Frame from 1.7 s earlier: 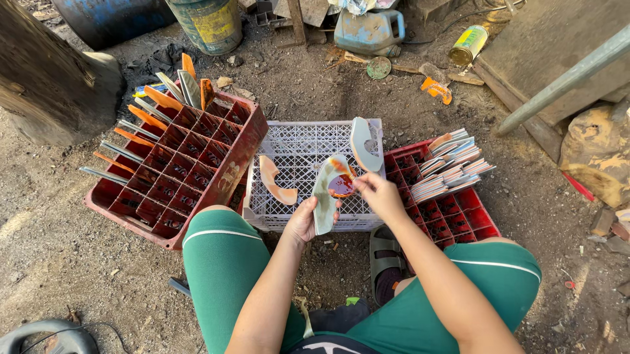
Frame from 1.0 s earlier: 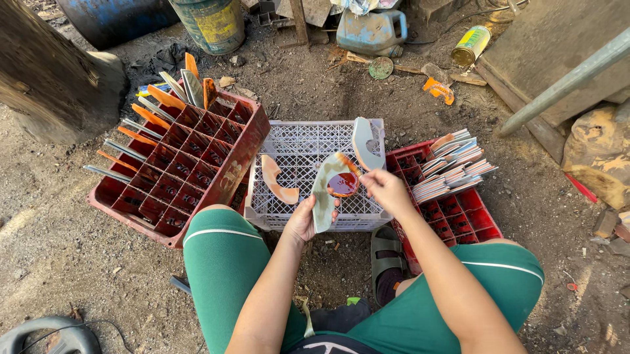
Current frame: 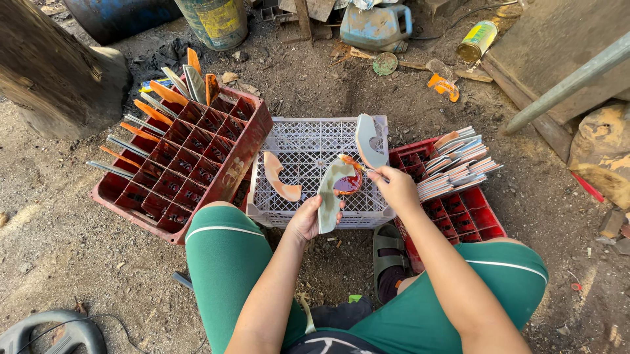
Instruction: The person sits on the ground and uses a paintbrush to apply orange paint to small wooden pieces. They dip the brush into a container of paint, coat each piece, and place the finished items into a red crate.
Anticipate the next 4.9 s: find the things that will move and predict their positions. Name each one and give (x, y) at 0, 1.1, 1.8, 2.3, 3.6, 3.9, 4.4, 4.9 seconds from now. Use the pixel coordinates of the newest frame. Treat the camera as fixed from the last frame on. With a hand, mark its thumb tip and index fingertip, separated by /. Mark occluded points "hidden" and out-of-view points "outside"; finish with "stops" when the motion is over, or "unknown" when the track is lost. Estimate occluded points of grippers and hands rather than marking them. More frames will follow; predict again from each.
grey-green curved piece: (328, 191) (320, 188) (313, 186) (315, 190) (313, 184) (306, 182) (319, 188) (320, 186)
blue-handled paintbrush: (366, 170) (355, 175) (379, 167) (355, 174) (341, 201) (346, 217) (360, 172) (363, 174)
left hand: (317, 195)/(337, 192) (309, 196)/(330, 193) (298, 197)/(326, 189) (302, 197)/(326, 192) (301, 184)/(326, 179) (294, 181)/(315, 176) (313, 191)/(332, 188) (312, 191)/(331, 187)
right hand: (365, 177)/(369, 176) (364, 176)/(368, 173) (384, 168)/(392, 168) (362, 173)/(370, 170) (346, 204)/(348, 197) (356, 213)/(353, 208) (367, 182)/(365, 174) (372, 178)/(365, 175)

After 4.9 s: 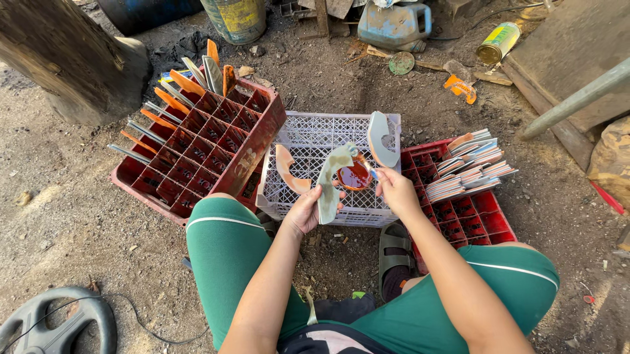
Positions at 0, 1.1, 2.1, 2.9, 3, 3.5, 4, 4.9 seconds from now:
grey-green curved piece: (327, 180) (325, 180) (315, 173) (162, 125) (134, 135) (89, 165) (102, 172) (79, 163)
blue-handled paintbrush: (370, 170) (366, 170) (365, 166) (373, 173) (373, 173) (380, 176) (386, 174) (386, 174)
left hand: (318, 184)/(338, 181) (317, 184)/(336, 181) (305, 179)/(326, 173) (150, 155)/(146, 115) (119, 160)/(117, 118) (74, 183)/(79, 140) (95, 174)/(97, 144) (85, 141)/(53, 114)
right hand: (379, 175)/(373, 172) (371, 176)/(374, 170) (372, 174)/(375, 166) (375, 174)/(384, 160) (372, 173)/(382, 156) (372, 165)/(383, 146) (228, 125)/(224, 109) (104, 123)/(100, 121)

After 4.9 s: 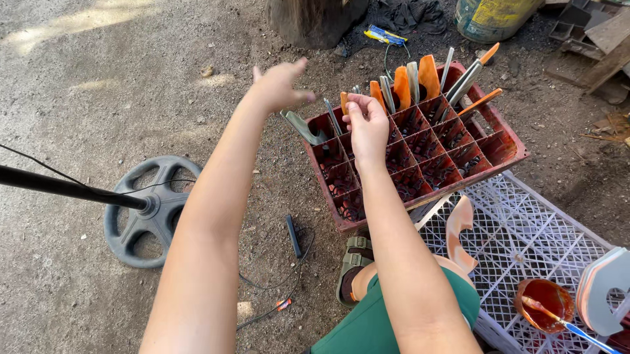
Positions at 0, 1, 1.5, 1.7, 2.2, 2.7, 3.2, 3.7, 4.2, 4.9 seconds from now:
peach-orange curved piece: (454, 234) (454, 234) (454, 234) (454, 234) (460, 234) (490, 262) (495, 287) (501, 294) (500, 288) (510, 276)
blue-handled paintbrush: (568, 325) (568, 325) (568, 325) (568, 325) (568, 325) (568, 325) (549, 319) (533, 309) (594, 327) (572, 331)
left hand: (312, 101)/(304, 57) (313, 115)/(308, 98) (321, 137)/(295, 97) (317, 134)/(281, 98) (408, 151)/(391, 100) (489, 290)/(488, 275) (500, 311)/(513, 310) (506, 315)/(517, 316) (505, 309)/(514, 318) (517, 292)/(520, 284)
right hand: (351, 104)/(348, 98) (361, 103)/(356, 99) (366, 103)/(360, 98) (402, 105)/(396, 98) (456, 269)/(473, 259) (487, 295)/(486, 282) outside outside/(580, 345) outside outside

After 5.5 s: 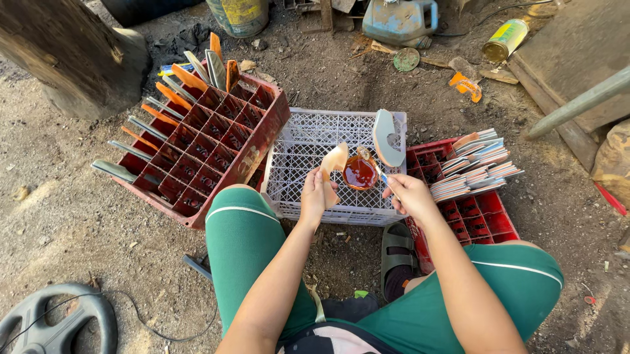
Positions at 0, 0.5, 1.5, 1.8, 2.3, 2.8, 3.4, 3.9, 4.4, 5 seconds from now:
peach-orange curved piece: (330, 170) (343, 168) (346, 167) (345, 166) (337, 164) (346, 162) (348, 163) (348, 164) (340, 148) (355, 163)
blue-handled paintbrush: (380, 174) (371, 180) (377, 177) (379, 182) (383, 167) (359, 179) (385, 167) (382, 169) (388, 171) (366, 180)
left hand: (318, 173)/(326, 168) (331, 173)/(337, 168) (330, 170)/(336, 174) (330, 171)/(333, 176) (326, 170)/(329, 173) (334, 177)/(338, 167) (335, 179)/(338, 170) (327, 173)/(335, 174) (327, 160)/(326, 160) (336, 188)/(337, 171)
right hand: (391, 180)/(384, 180) (372, 186)/(374, 182) (382, 185)/(384, 180) (387, 190)/(385, 190) (391, 181)/(390, 174) (372, 186)/(371, 177) (390, 176)/(390, 166) (389, 179)/(390, 169) (398, 175)/(390, 171) (376, 186)/(377, 181)

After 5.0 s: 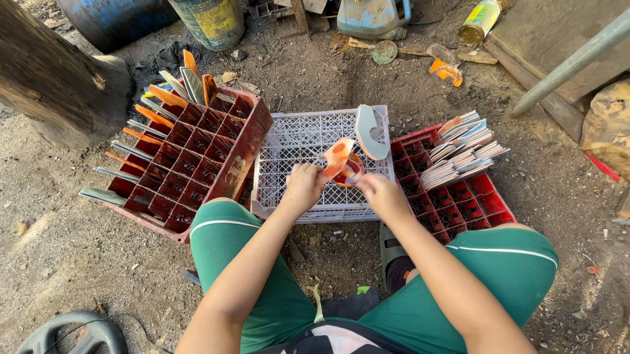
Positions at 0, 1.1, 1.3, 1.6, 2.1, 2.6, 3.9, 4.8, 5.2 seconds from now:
peach-orange curved piece: (335, 161) (338, 165) (340, 164) (338, 165) (337, 162) (332, 159) (341, 167) (321, 157) (331, 162)
blue-handled paintbrush: (355, 177) (357, 175) (377, 165) (376, 164) (365, 170) (345, 186) (361, 174) (378, 162) (371, 160)
left hand: (323, 188)/(322, 172) (324, 191)/(324, 174) (325, 189)/(327, 174) (324, 190)/(324, 174) (324, 189)/(318, 163) (326, 179)/(314, 160) (326, 191)/(324, 171) (309, 165)/(319, 165) (314, 168)/(322, 173)
right hand: (360, 182)/(361, 176) (366, 179)/(367, 173) (369, 176)/(370, 172) (373, 172)/(376, 168) (367, 178)/(368, 173) (355, 192)/(355, 187) (369, 177)/(372, 172) (384, 163)/(376, 159) (373, 167)/(373, 156)

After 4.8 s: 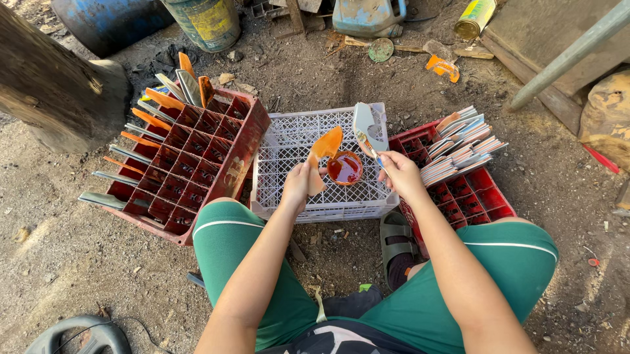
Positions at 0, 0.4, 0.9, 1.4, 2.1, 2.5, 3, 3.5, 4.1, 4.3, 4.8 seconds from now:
peach-orange curved piece: (319, 154) (329, 159) (326, 155) (323, 155) (317, 150) (325, 153) (358, 177) (343, 168) (334, 162) (337, 163) (330, 168)
blue-handled paintbrush: (376, 157) (369, 156) (357, 161) (349, 168) (373, 153) (364, 159) (378, 147) (389, 141) (346, 186) (362, 169) (366, 171)
left hand: (307, 162)/(317, 163) (312, 166)/(321, 171) (311, 161)/(320, 167) (318, 168)/(321, 165) (316, 165)/(318, 163) (328, 169)/(323, 169) (326, 199)/(340, 167) (322, 190)/(323, 173) (320, 184)/(318, 171) (319, 185)/(318, 174) (315, 193)/(313, 182)
right hand: (382, 159)/(374, 155) (371, 163)/(371, 152) (359, 169)/(358, 160) (357, 177)/(355, 168) (363, 165)/(361, 164) (352, 173)/(350, 172) (376, 161)/(373, 163) (385, 150)/(385, 156) (361, 187)/(359, 181) (362, 178)/(360, 171) (371, 176)/(379, 172)

